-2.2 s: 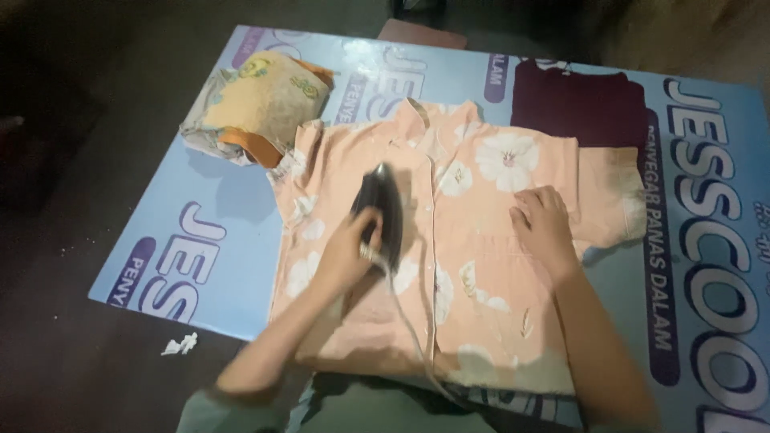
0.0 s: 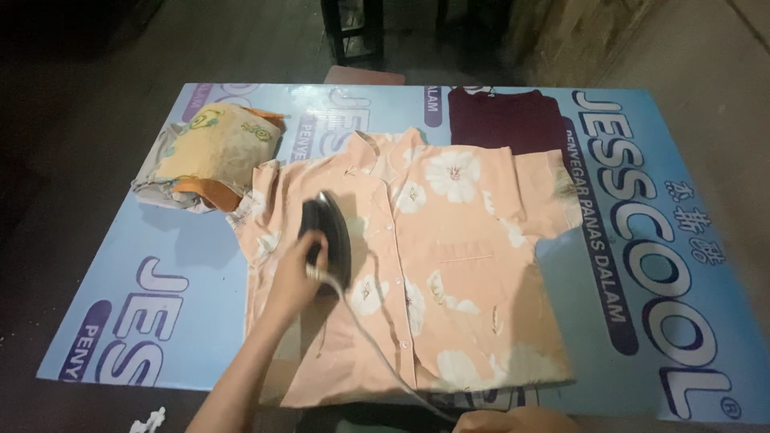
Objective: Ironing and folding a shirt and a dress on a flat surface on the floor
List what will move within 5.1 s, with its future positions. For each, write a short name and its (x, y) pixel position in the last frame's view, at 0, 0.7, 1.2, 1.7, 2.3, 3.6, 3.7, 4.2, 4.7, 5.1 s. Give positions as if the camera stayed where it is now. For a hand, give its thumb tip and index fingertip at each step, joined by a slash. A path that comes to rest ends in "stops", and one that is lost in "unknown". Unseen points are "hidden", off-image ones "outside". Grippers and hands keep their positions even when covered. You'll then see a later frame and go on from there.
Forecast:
black electric iron: (326, 241) (331, 236) (331, 207) (332, 246) (338, 258) (346, 266) (345, 269) (348, 224) (347, 306) (386, 289)
left hand: (324, 249)/(328, 241) (328, 246)/(332, 236) (329, 217)/(331, 209) (329, 260)/(332, 249) (336, 274)/(339, 262) (344, 280)/(349, 269) (342, 290)/(347, 276) (351, 233)/(353, 222) (338, 359)/(333, 281) (354, 179)/(357, 174)

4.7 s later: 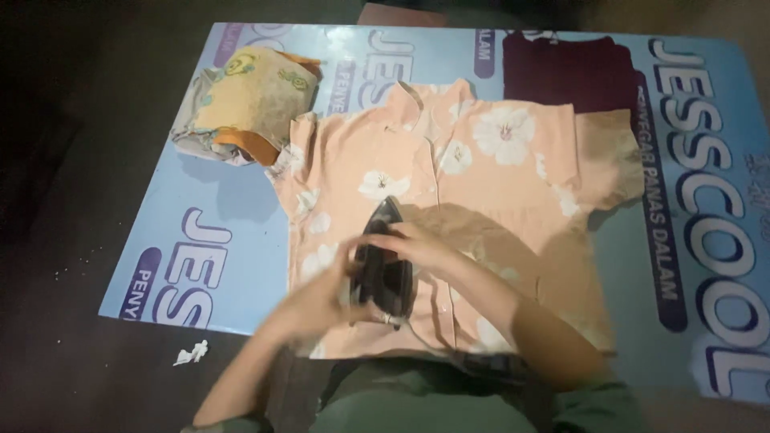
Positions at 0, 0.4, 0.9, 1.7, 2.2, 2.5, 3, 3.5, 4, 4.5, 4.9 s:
black electric iron: (384, 265) (423, 247) (487, 245) (475, 222) (601, 286) (696, 251) (710, 297) (703, 302) stops
peach floral shirt: (440, 219) (440, 219) (440, 219) (440, 219) (440, 219) (440, 219) (440, 219) (440, 219) (441, 222) (439, 227) (447, 235)
left hand: (378, 317)/(374, 241) (393, 133)/(396, 126) (430, 154)/(425, 132) (422, 159)/(422, 135) (438, 168)/(440, 147) (438, 168)/(440, 146) (434, 168)/(439, 148) (474, 130)/(488, 102) (492, 125)/(487, 122) (480, 137)/(478, 131) (468, 132)/(463, 119)
right hand: (373, 234)/(380, 232) (434, 233)/(435, 248) (483, 204)/(491, 222) (469, 177)/(490, 183) (610, 252)/(612, 272) outside/(727, 282) (734, 344)/(739, 318) (602, 369)/(602, 376) (521, 349)/(537, 357) (525, 336)/(535, 343) (546, 357)/(565, 362)

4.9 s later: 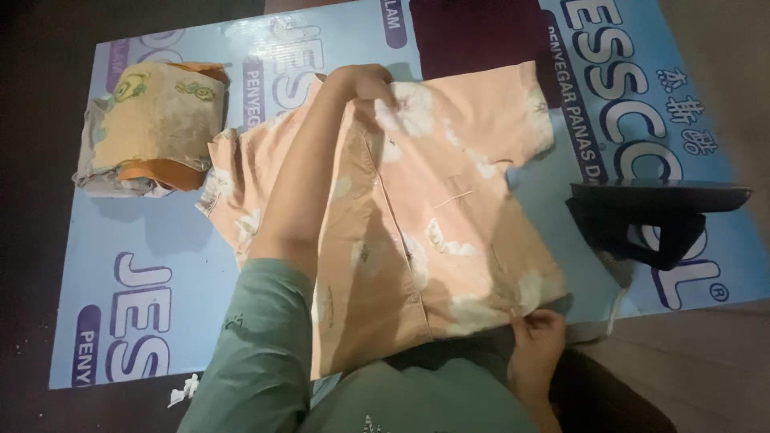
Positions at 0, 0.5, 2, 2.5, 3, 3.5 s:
peach floral shirt: (395, 216) (390, 213) (383, 143) (382, 189) (380, 196) (376, 196)
left hand: (397, 106)/(390, 93) (380, 119)/(399, 98) (208, 200)/(206, 178) (240, 283)/(247, 284) (283, 245)/(280, 247) (278, 286)/(271, 274)
right hand: (515, 310)/(534, 310) (521, 293)/(535, 276) (569, 244)/(556, 229) (544, 284)/(531, 277) (504, 266)/(510, 236) (443, 234)/(445, 223)

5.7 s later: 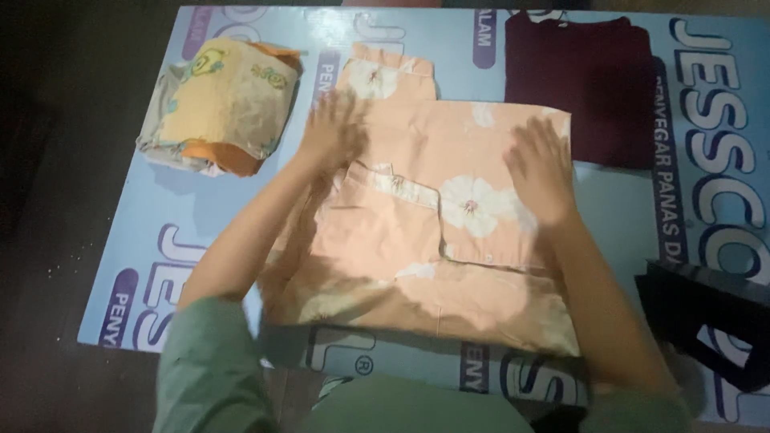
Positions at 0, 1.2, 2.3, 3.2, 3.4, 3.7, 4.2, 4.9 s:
peach floral shirt: (427, 216) (440, 207) (429, 246) stops
left hand: (365, 129)/(362, 103) (355, 74)/(334, 75) (323, 243)/(328, 225) (334, 275)/(352, 247) (354, 286)/(367, 243) (409, 231)/(411, 194) (384, 262)/(358, 203) (373, 338)/(388, 292)
right hand: (505, 158)/(514, 132) (543, 152)/(545, 146) (555, 243)/(546, 228) (553, 249)/(534, 228) (533, 247)/(522, 225) (429, 220)/(442, 185) (527, 237)/(547, 214) (702, 360)/outside

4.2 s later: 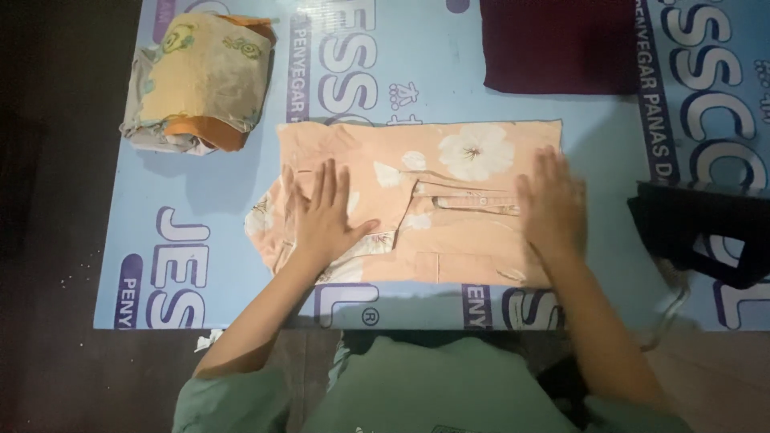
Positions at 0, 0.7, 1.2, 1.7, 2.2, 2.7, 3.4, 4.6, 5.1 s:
black electric iron: (703, 231) (703, 231) (637, 212) (405, 168) (361, 165) (346, 180) (339, 216) (452, 185) (480, 174)
left hand: (379, 224)/(347, 170) (376, 299)/(385, 249) (299, 172)/(311, 153) (303, 149)/(278, 117) (290, 143)/(297, 128) (276, 138)/(293, 128) (286, 142)/(292, 126) (377, 198)/(364, 151) (385, 238)/(371, 164)
right hand: (518, 180)/(536, 155) (702, 280)/(747, 344) (653, 232)/(654, 231) (384, 131)/(416, 129) (339, 141)/(369, 137) (320, 170)/(347, 163) (309, 207)/(333, 197) (435, 158)/(466, 151) (472, 137)/(506, 136)

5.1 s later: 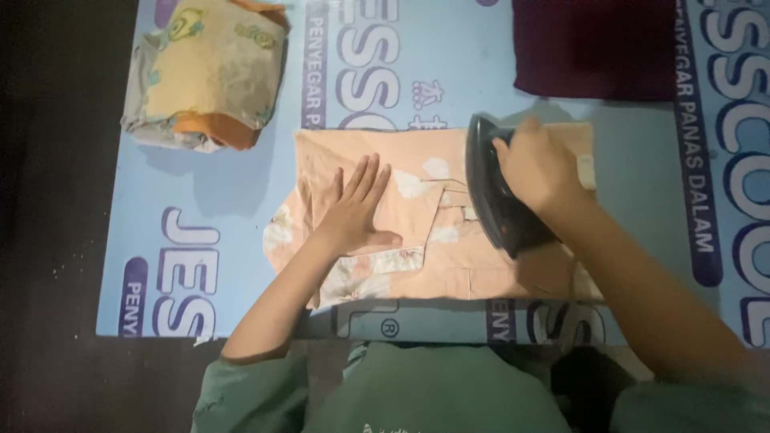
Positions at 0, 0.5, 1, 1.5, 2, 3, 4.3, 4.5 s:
black electric iron: (508, 186) (542, 181) (562, 219) (577, 232) (499, 211) outside outside outside
peach floral shirt: (440, 214) (440, 214) (440, 214) (440, 214) (440, 214) (440, 214) (557, 208) (535, 214)
left hand: (403, 248)/(389, 170) (400, 251)/(387, 170) (401, 251)/(386, 172) (400, 249)/(383, 172) (398, 250)/(382, 170) (389, 218)/(401, 161) (622, 77)/(616, 71) (566, 85)/(581, 68)
right hand: (498, 145)/(534, 145) (542, 141)/(582, 140) (557, 187)/(596, 191) (555, 193)/(595, 193) (476, 180)/(508, 168) (748, 259)/outside (746, 301)/outside (628, 297)/(645, 294)

